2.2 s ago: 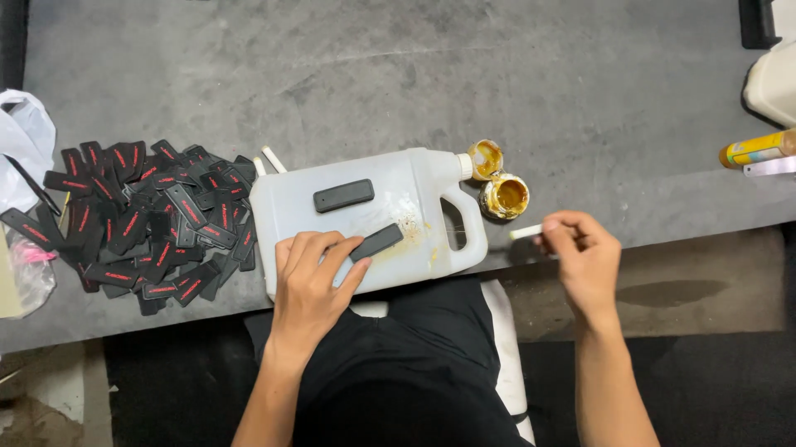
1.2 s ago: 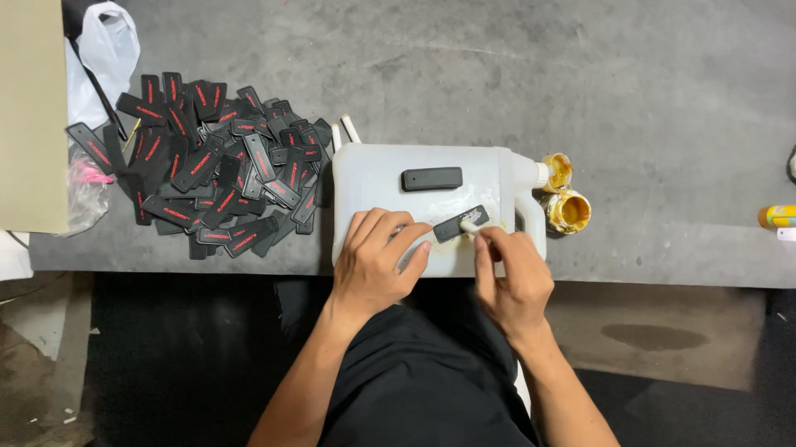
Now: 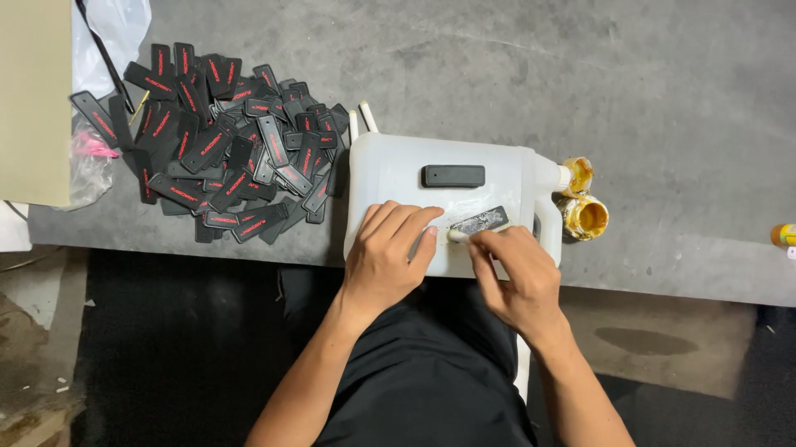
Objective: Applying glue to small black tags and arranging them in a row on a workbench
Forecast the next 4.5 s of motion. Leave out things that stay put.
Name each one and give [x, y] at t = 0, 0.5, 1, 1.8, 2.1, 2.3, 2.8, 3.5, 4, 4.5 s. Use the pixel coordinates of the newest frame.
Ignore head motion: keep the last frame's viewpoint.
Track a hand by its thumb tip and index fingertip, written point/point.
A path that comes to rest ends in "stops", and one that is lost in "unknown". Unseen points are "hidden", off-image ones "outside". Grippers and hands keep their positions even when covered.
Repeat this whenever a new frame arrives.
white glue applicator stick: [461, 236] [461, 228] [503, 226] [521, 224] [508, 209] [505, 209] [514, 225] [509, 221] [531, 239] [524, 246]
left hand: [433, 223]/[442, 211] [433, 222]/[445, 210] [435, 224]/[445, 213] [454, 238]/[451, 223] [456, 238]/[453, 225] [457, 238]/[453, 225] [456, 237]/[452, 225] [456, 237]/[452, 226] [443, 237]/[450, 224] [442, 237]/[452, 222]
right hand: [477, 239]/[475, 238] [482, 235]/[474, 234] [511, 235]/[507, 234] [540, 223]/[535, 221] [519, 213]/[515, 212] [514, 210]/[510, 211] [525, 218]/[520, 222] [518, 226]/[511, 228] [540, 255]/[548, 251] [525, 251]/[547, 236]

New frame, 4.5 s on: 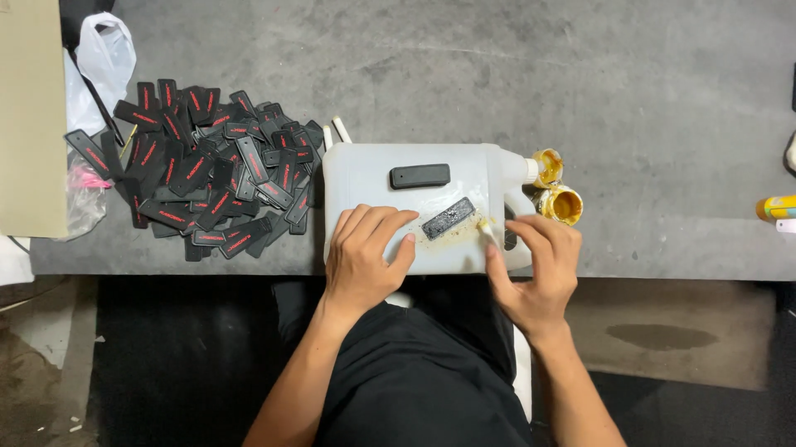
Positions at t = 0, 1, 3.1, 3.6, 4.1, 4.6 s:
small black tag: [448, 219] [451, 232] outside outside stops
right hand: [490, 240]/[508, 223] [474, 227]/[462, 218] outside outside [571, 37]/[562, 26] [485, 248]/[503, 227]

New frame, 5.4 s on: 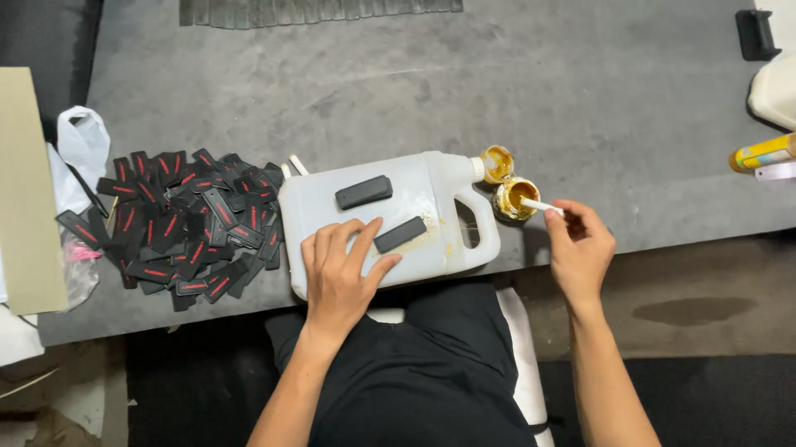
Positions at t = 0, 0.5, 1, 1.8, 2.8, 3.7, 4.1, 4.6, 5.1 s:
white glue applicator stick: [542, 206] [528, 195] [541, 217] [467, 233] [405, 231] [377, 252] [384, 261] [421, 232] [414, 223]
left hand: [399, 254]/[379, 223] [393, 252]/[381, 233] [387, 250]/[374, 229] [382, 246]/[373, 240] [338, 243]/[347, 236] stops
right hand: [550, 212]/[557, 203] [544, 193]/[546, 195] [555, 217]/[554, 214] [483, 234]/[484, 225] [415, 234]/[409, 234] [392, 254]/[380, 256] [397, 265]/[386, 265] [432, 235]/[425, 233] [426, 223]/[419, 222]

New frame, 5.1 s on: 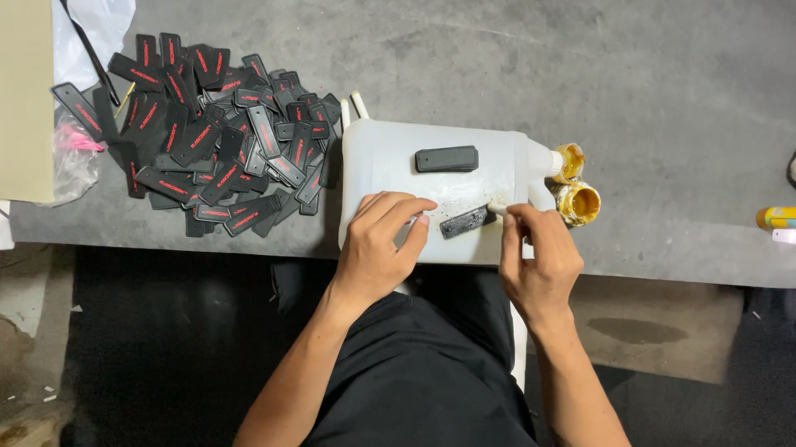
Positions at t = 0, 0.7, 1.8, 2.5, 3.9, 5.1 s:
white glue applicator stick: [499, 209] [506, 211] [558, 231] [536, 233] hidden [531, 235]
small black tag: [466, 222] [466, 222] [466, 222] [466, 222] [523, 223] outside
left hand: [423, 213]/[435, 206] [424, 213]/[437, 206] [432, 222]/[441, 210] [433, 222]/[442, 210] [445, 238]/[450, 214] unknown
right hand: [517, 213]/[510, 209] [525, 208]/[518, 207] [563, 244]/[576, 247] [544, 247]/[551, 250] [550, 231]/[554, 227] outside

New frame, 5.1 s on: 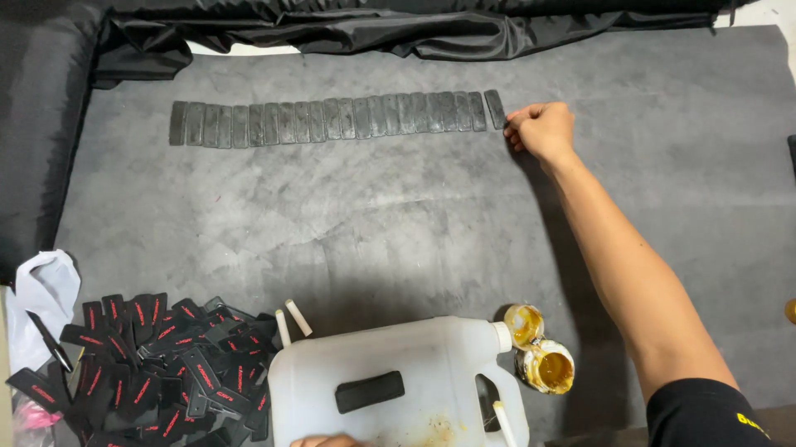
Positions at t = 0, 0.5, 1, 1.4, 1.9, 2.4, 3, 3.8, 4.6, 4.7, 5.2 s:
white glue applicator stick: [505, 423] [505, 423] [505, 423] [505, 423] [516, 426] outside [608, 415] [596, 377] outside outside outside
small black tag: [369, 390] [369, 390] [369, 390] [369, 390] [369, 390] [369, 388] outside outside outside outside outside
right hand: [515, 124]/[508, 121] [517, 116]/[509, 113] [517, 116]/[506, 105] [557, 245]/[551, 246] [524, 444]/[529, 431] outside [620, 435]/[627, 422] [619, 389]/[617, 386] outside outside outside

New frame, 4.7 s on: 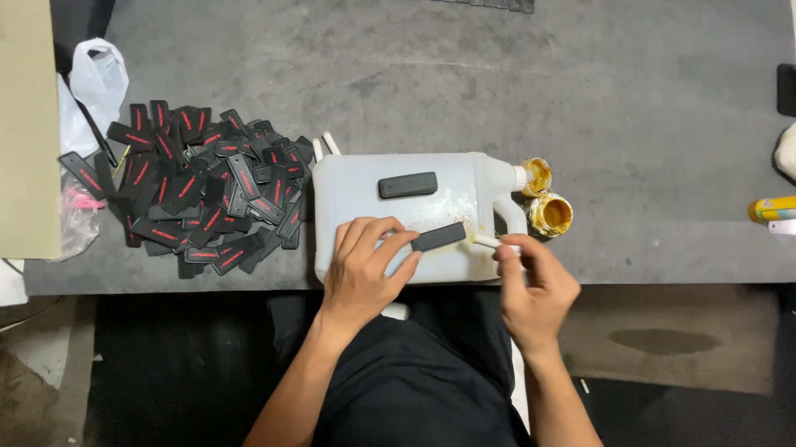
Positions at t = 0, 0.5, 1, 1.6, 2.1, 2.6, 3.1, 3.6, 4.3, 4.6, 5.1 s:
white glue applicator stick: [493, 242] [463, 232] [425, 243] [435, 236] [427, 249] [470, 234] [448, 230] [468, 224] [461, 234] [456, 236] [511, 247]
left hand: [417, 250]/[414, 236] [403, 242]/[407, 223] [374, 232]/[391, 215] [370, 232]/[391, 216] [372, 232]/[393, 216] [375, 233]/[396, 215] [376, 234]/[396, 216] [375, 233]/[396, 215] [376, 233]/[395, 215] [377, 233]/[396, 216] [414, 250]/[411, 232]
right hand: [507, 244]/[507, 237] [476, 239]/[472, 236] [435, 246]/[432, 243] [452, 238]/[443, 235] [441, 253]/[433, 253] [484, 237]/[480, 234] [460, 231]/[456, 229] [487, 225]/[479, 222] [478, 238]/[471, 237] [474, 237]/[469, 236] [519, 257]/[526, 250]

